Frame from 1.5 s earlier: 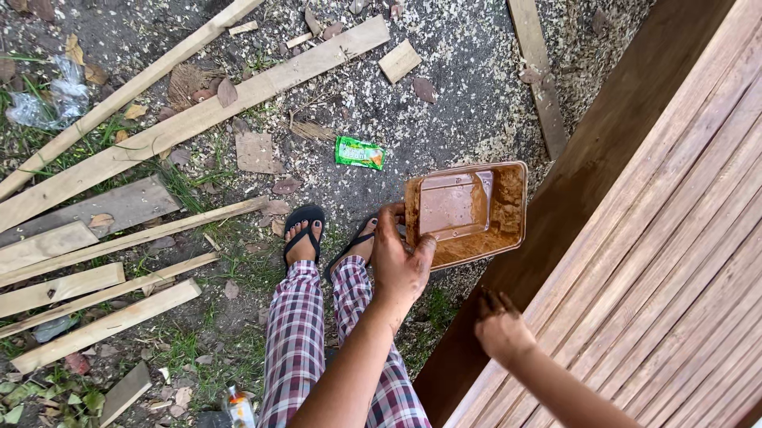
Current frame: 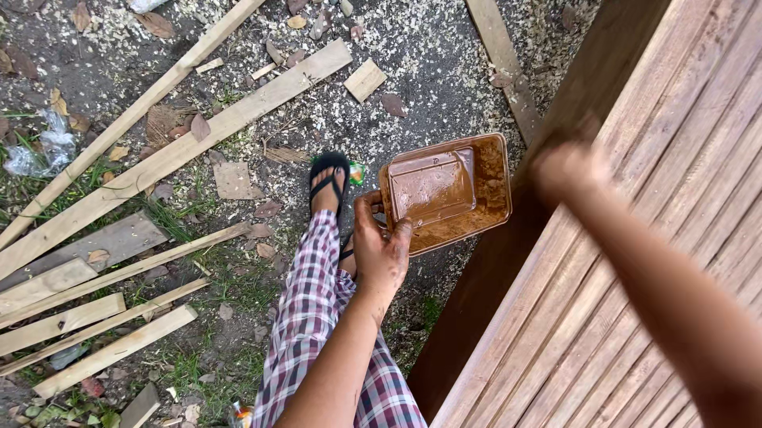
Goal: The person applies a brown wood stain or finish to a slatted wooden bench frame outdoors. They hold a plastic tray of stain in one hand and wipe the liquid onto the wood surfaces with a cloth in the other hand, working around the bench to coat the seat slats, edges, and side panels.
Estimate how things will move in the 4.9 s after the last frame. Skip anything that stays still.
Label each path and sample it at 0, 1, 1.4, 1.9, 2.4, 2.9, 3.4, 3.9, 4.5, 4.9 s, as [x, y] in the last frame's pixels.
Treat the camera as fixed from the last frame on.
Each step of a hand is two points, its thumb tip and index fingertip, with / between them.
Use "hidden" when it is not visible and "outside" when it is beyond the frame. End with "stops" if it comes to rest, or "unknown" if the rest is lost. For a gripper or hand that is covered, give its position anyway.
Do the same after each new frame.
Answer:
clear plastic stain tray: [445, 194] [454, 157] [474, 152] [497, 151] [476, 136] [474, 120] [481, 80] [472, 91] [457, 83] [467, 85]
small dark stain-soaked cloth: hidden hidden [545, 202] [540, 172] [573, 179] [604, 131] [613, 124] [498, 243] [485, 243] [506, 226]
left hand: [411, 212]/[370, 188] [416, 170]/[398, 153] [436, 163]/[417, 141] [469, 168]/[441, 139] [447, 150]/[423, 125] [441, 135]/[416, 118] [444, 100]/[419, 83] [436, 110]/[413, 93] [425, 98]/[400, 86] [437, 98]/[407, 95]
right hand: [533, 186]/[547, 179] [519, 217]/[528, 221] [561, 228]/[530, 194] [557, 200]/[536, 176] [583, 207]/[568, 194] [621, 173]/[599, 154] [644, 150]/[606, 129] [483, 262]/[480, 255] [479, 265]/[486, 262] [619, 65]/[632, 63]

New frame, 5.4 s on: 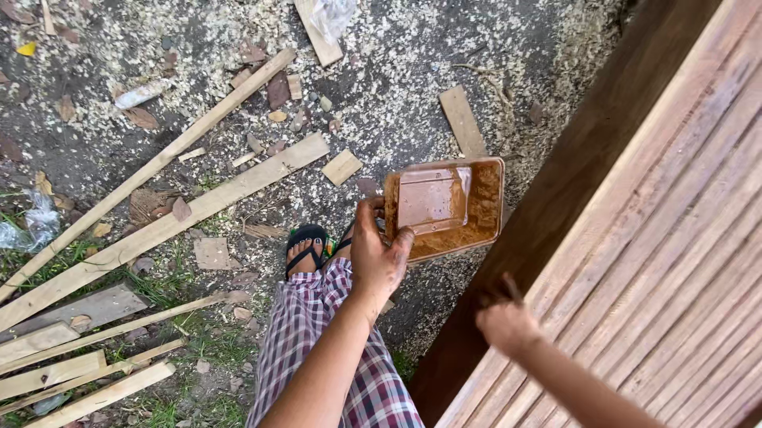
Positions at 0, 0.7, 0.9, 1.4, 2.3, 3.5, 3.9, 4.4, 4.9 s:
clear plastic stain tray: [444, 208] [478, 188] [492, 167] [543, 162] [492, 97] [501, 133] [517, 133] [546, 139] [536, 84]
small dark stain-soaked cloth: [493, 296] [529, 278] [572, 199] [593, 164] hidden [655, 59] [494, 296] [581, 175] outside
left hand: [410, 227]/[388, 208] [443, 202]/[419, 182] [458, 192]/[426, 167] [509, 192]/[490, 154] [458, 123]/[434, 99] [464, 153]/[442, 131] [480, 150]/[458, 128] [504, 163]/[482, 137] [496, 114]/[476, 87]
right hand: [497, 324]/[495, 325] [541, 297]/[521, 275] [584, 201]/[571, 180] [572, 149]/[583, 141] [572, 178]/[592, 190] [637, 64]/[629, 63] [488, 322]/[489, 329] [625, 198]/[622, 194] [685, 23]/[673, 3]

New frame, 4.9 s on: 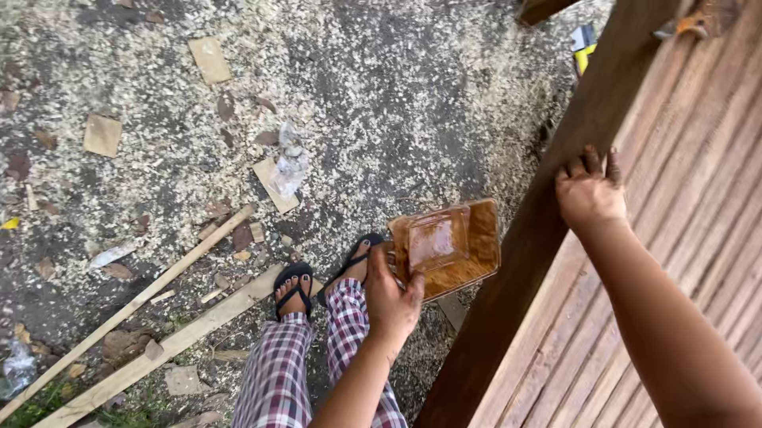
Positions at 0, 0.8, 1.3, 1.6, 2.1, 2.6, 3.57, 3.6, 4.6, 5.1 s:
clear plastic stain tray: [445, 247] [438, 246] [448, 235] [467, 232] [457, 238] [430, 236] [425, 220] [425, 221] [421, 243] [422, 257]
small dark stain-soaked cloth: [580, 164] [504, 254] [518, 218] [489, 216] [504, 251] [512, 245] [526, 233] [524, 235] [482, 301] [462, 333]
left hand: [415, 271]/[397, 249] [413, 267]/[390, 244] [422, 256]/[397, 236] [439, 261]/[421, 242] [450, 268]/[409, 233] [417, 263]/[381, 238] [411, 247]/[376, 226] [411, 247]/[376, 226] [404, 267]/[373, 248] [403, 278]/[375, 256]
right hand: [565, 183]/[557, 161] [502, 279]/[501, 275] [510, 231]/[508, 214] [494, 229]/[484, 207] [504, 267]/[506, 254] [486, 292]/[480, 296] [515, 244]/[534, 254] [509, 261]/[530, 274] [468, 342]/[463, 321] [467, 368]/[455, 348]

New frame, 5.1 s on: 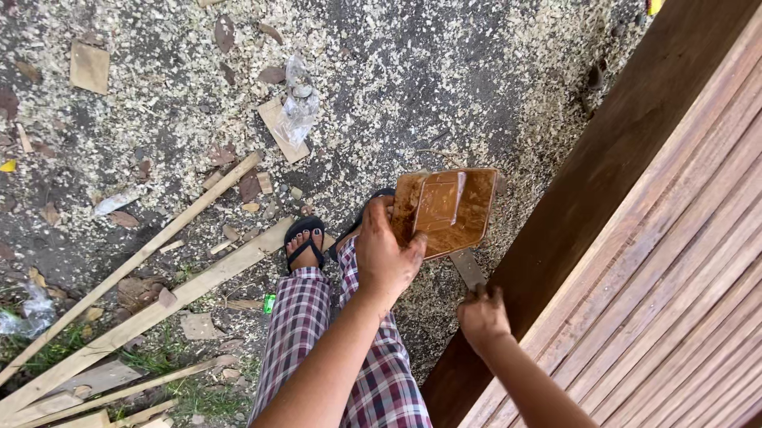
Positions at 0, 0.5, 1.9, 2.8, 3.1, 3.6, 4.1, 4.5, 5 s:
clear plastic stain tray: [444, 212] [460, 185] [572, 144] [510, 125] [517, 118] [513, 121] [506, 117] [512, 106] [492, 124]
small dark stain-soaked cloth: [479, 292] [618, 118] [596, 139] [578, 204] [653, 94] [555, 234] [586, 159] [611, 97] [532, 195]
left hand: [421, 233]/[391, 208] [434, 210]/[399, 186] [545, 174]/[510, 131] [491, 160]/[437, 117] [494, 157]/[444, 119] [485, 152]/[442, 121] [478, 145]/[441, 116] [480, 134]/[447, 100] [461, 150]/[431, 125]
right hand: [482, 327]/[470, 307] [598, 156]/[601, 139] [611, 164]/[597, 126] [603, 205]/[587, 199] [666, 129]/[651, 119] [568, 248]/[526, 243] [555, 240]/[558, 228] [612, 127]/[617, 129] [550, 213]/[551, 212]

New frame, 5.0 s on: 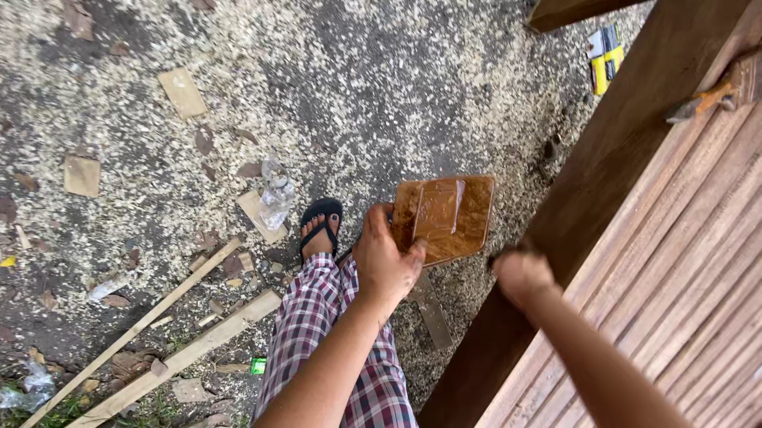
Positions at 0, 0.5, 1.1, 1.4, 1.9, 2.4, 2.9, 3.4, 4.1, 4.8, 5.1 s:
clear plastic stain tray: [444, 219] [443, 224] [490, 230] [503, 224] [456, 201] [470, 173] [476, 160] [492, 148] [509, 131] [567, 92] [594, 100]
small dark stain-soaked cloth: [497, 258] [506, 293] [514, 215] [569, 206] [531, 238] hidden hidden hidden [556, 261] [620, 164] [614, 101]
paintbrush with orange handle: [724, 93] [724, 93] [724, 93] [724, 93] [724, 93] [736, 51] [742, 55] stops
left hand: [418, 243]/[390, 219] [423, 245]/[387, 217] [458, 255]/[434, 223] [477, 247]/[443, 212] [429, 227]/[399, 201] [437, 208]/[413, 187] [446, 192]/[416, 174] [451, 180]/[435, 155] [468, 151]/[444, 126] [517, 114]/[487, 67] [546, 127]/[527, 96]
right hand: [513, 276]/[515, 274] [525, 306]/[516, 303] [520, 237]/[510, 220] [607, 252]/[585, 240] [528, 256]/[530, 262] [601, 118]/[612, 118] [584, 137]/[591, 137] [551, 233]/[549, 234] [572, 279]/[546, 267] [658, 176]/[617, 155] [625, 143]/[602, 114]

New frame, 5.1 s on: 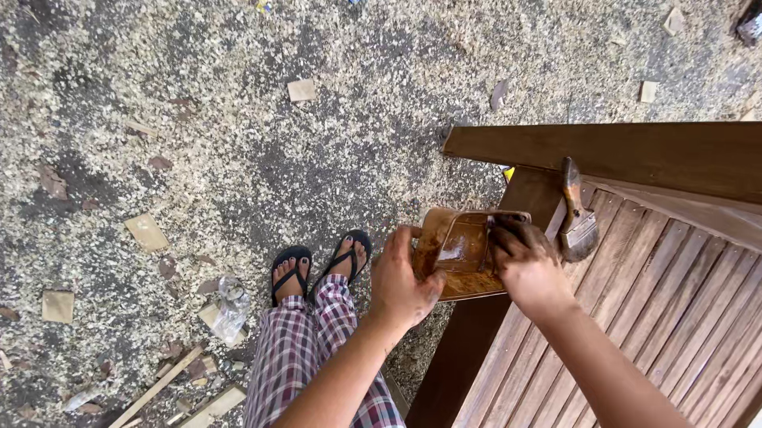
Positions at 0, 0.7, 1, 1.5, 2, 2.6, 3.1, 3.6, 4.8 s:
clear plastic stain tray: [468, 252] [442, 234] [429, 227] [421, 223] [426, 229] [430, 227] [435, 230] [426, 227] [424, 247]
small dark stain-soaked cloth: [500, 232] [538, 206] [500, 277] [501, 269] [515, 174] [508, 171] [546, 184] [479, 264] [459, 324]
left hand: [435, 272]/[419, 247] [420, 259]/[389, 228] [406, 252]/[379, 233] [394, 244]/[371, 226] [396, 254]/[378, 233] [401, 251]/[382, 232] [409, 249]/[365, 222] [401, 253]/[373, 229] [390, 266]/[373, 251]
right hand: [510, 268]/[493, 241] [534, 213]/[543, 213] [517, 292]/[484, 277] [510, 285]/[489, 275] [510, 200]/[511, 202] [510, 185]/[509, 184] [550, 204]/[545, 203] [477, 274]/[477, 268] [460, 352]/[458, 339]

